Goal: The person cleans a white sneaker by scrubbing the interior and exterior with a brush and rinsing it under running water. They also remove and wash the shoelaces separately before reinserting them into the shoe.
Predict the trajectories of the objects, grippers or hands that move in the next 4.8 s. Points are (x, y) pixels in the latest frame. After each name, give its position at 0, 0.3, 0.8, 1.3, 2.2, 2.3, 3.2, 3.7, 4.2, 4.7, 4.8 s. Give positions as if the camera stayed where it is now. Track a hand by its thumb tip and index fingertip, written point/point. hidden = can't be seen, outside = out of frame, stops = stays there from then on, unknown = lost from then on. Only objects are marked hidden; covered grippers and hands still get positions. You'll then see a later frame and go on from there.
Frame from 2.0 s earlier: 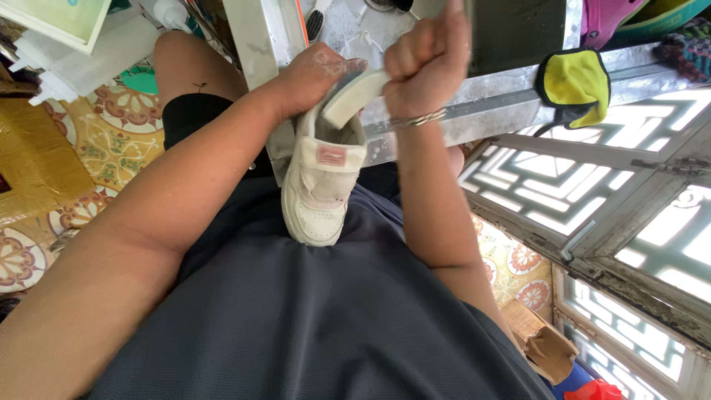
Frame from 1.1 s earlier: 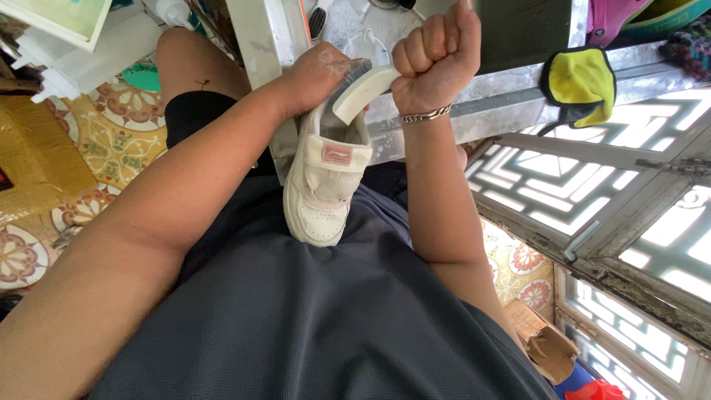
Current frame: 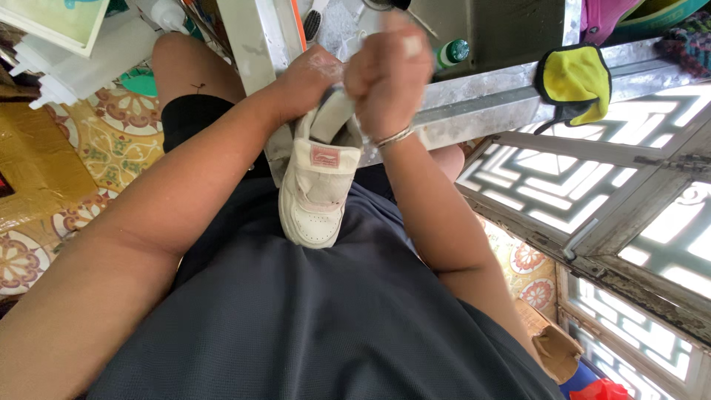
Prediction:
white sneaker with pink tongue: (320, 163) (320, 165) (318, 168) (314, 168) (318, 167) (319, 168) (321, 145) (323, 115) stops
white scrub brush with blue-gray bristles: (340, 102) (339, 106) (368, 82) (339, 118) (341, 124) (373, 94) hidden hidden (407, 131) (372, 96) (370, 90)
left hand: (342, 78)/(351, 76) (342, 79)/(347, 82) (343, 85)/(348, 81) (336, 84)/(343, 79) (338, 78)/(343, 86) (347, 86)/(345, 92) (324, 164)/(277, 99) (316, 130)/(323, 65) (326, 130)/(334, 63) (330, 154)/(333, 57) (327, 152)/(336, 61)
right hand: (399, 32)/(386, 58) (380, 9)/(372, 41) outside/(421, 34) (375, 35)/(366, 68) (346, 35)/(341, 62) outside/(401, 35) (348, 51)/(353, 46) (387, 71)/(372, 57) (434, 146)/(422, 123) (376, 115)/(362, 80) (376, 116)/(371, 80)

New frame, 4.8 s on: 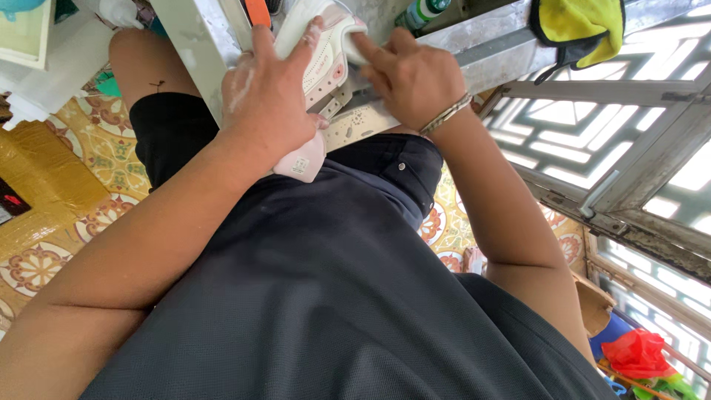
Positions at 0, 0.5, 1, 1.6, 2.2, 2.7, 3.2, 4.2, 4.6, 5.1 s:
white sneaker with pink tongue: (314, 83) (311, 89) (315, 88) (313, 82) (310, 86) (309, 85) (307, 73) (341, 117) (330, 124) (347, 122)
white scrub brush with blue-gray bristles: (358, 51) (340, 95) (356, 80) (340, 96) (352, 59) (340, 97) (364, 54) (350, 121) (318, 130) (354, 136)
left hand: (322, 126)/(315, 22) (318, 125)/(315, 18) (320, 125)/(323, 15) (317, 126)/(318, 15) (319, 124)/(320, 10) (311, 107)/(319, 15) (308, 104)/(237, 40) (305, 150)/(310, 88) stops
right hand: (368, 79)/(357, 40) (354, 107)/(344, 69) (365, 99)/(360, 64) (348, 106)/(342, 76) (348, 81)/(348, 49) (348, 111)/(345, 80) (341, 97)/(358, 72) (373, 141)/(355, 117) (339, 143)/(321, 118) (371, 144)/(350, 127)

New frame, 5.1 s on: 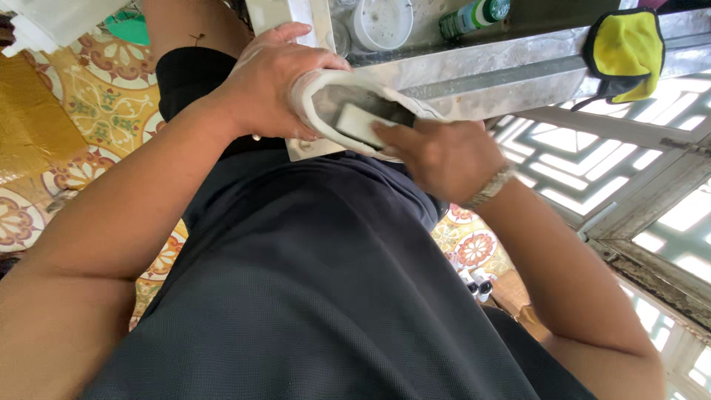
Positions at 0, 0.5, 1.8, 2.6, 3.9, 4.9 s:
white sneaker with pink tongue: (367, 116) (366, 117) (363, 103) (352, 104) (354, 101) (357, 110)
white scrub brush with blue-gray bristles: (372, 130) (366, 122) (371, 103) (334, 108) (339, 95) (358, 126)
left hand: (319, 138)/(341, 72) (318, 139)/(339, 82) (315, 131)/(332, 58) (318, 130)/(338, 71) (317, 132)/(338, 68) (318, 131)/(331, 72)
right hand: (388, 142)/(370, 120) (388, 139)/(371, 116) (391, 128)/(372, 91) (350, 126)/(332, 93) (367, 122)/(345, 84) (376, 142)/(353, 118)

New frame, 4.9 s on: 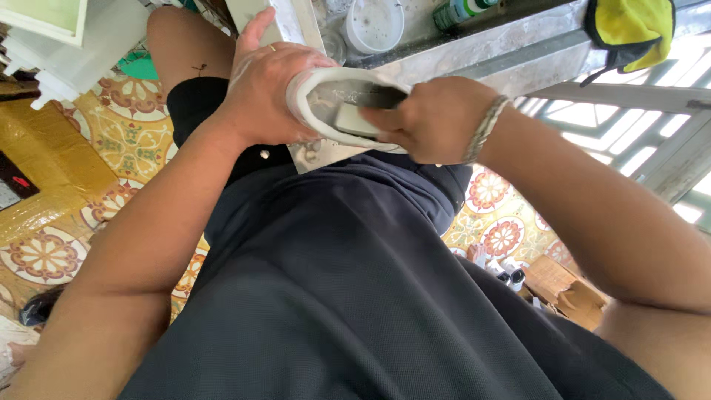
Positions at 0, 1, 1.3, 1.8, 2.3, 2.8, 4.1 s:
white sneaker with pink tongue: (361, 108) (358, 66) (362, 61) (356, 60) (361, 49) (358, 51) (380, 112)
white scrub brush with blue-gray bristles: (364, 122) outside outside outside stops
black scrub brush: hidden outside outside outside outside outside (429, 161)
left hand: (325, 134)/(331, 74) (311, 103)/(306, 40) (319, 91)/(317, 27) (318, 92)/(308, 17) (326, 82)/(310, 11) (321, 93)/(309, 22) (334, 144)/(345, 79)
right hand: (384, 138)/(358, 117) outside outside outside outside outside (451, 139)/(450, 112)

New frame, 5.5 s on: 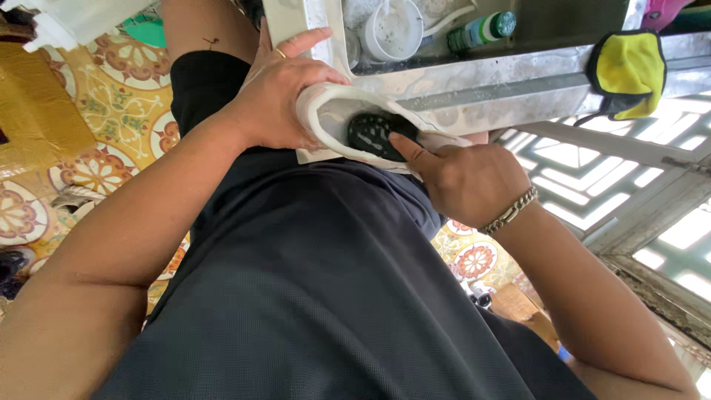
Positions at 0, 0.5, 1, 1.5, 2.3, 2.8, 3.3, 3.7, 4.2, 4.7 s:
white sneaker with pink tongue: (378, 127) (371, 121) (364, 113) (373, 122) (371, 116) (364, 108) (372, 114) (370, 111) (362, 108) (362, 98)
black scrub brush: (391, 139) (374, 126) (364, 115) (386, 129) (378, 119) (364, 109) (379, 125) (378, 123) (359, 110) (377, 105)
left hand: (330, 143)/(343, 94) (327, 142)/(340, 91) (328, 146)/(344, 79) (334, 144)/(346, 85) (331, 145)/(345, 81) (327, 133)/(339, 76) (334, 137)/(346, 79) (334, 125)/(342, 78) (330, 122)/(341, 72) (325, 126)/(328, 57)
right hand: (417, 163)/(382, 130) (392, 147)/(370, 113) (383, 143)/(357, 104) (410, 148)/(378, 116) (405, 142)/(364, 104) (388, 138)/(356, 97) (396, 141)/(372, 116) (401, 142)/(372, 114) (391, 138)/(352, 99) (399, 129)/(373, 92)

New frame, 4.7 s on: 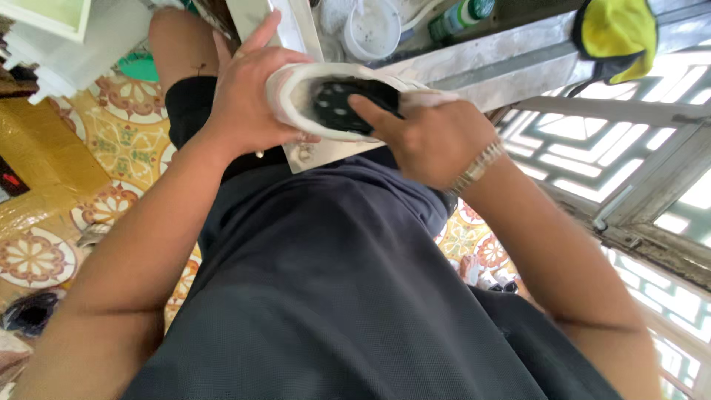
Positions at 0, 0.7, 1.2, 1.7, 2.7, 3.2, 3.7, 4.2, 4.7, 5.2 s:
white sneaker with pink tongue: (350, 103) (341, 51) (326, 7) outside outside outside outside outside outside outside
black scrub brush: (364, 109) (410, 39) outside outside (395, 14) outside outside outside outside outside
left hand: (317, 135)/(311, 69) (277, 134)/(295, 79) outside outside outside outside outside outside outside outside
right hand: (390, 130)/(359, 96) (375, 96)/(394, 40) (439, 21)/outside (387, 36)/(390, 32) (408, 25)/(409, 9) outside outside outside outside outside

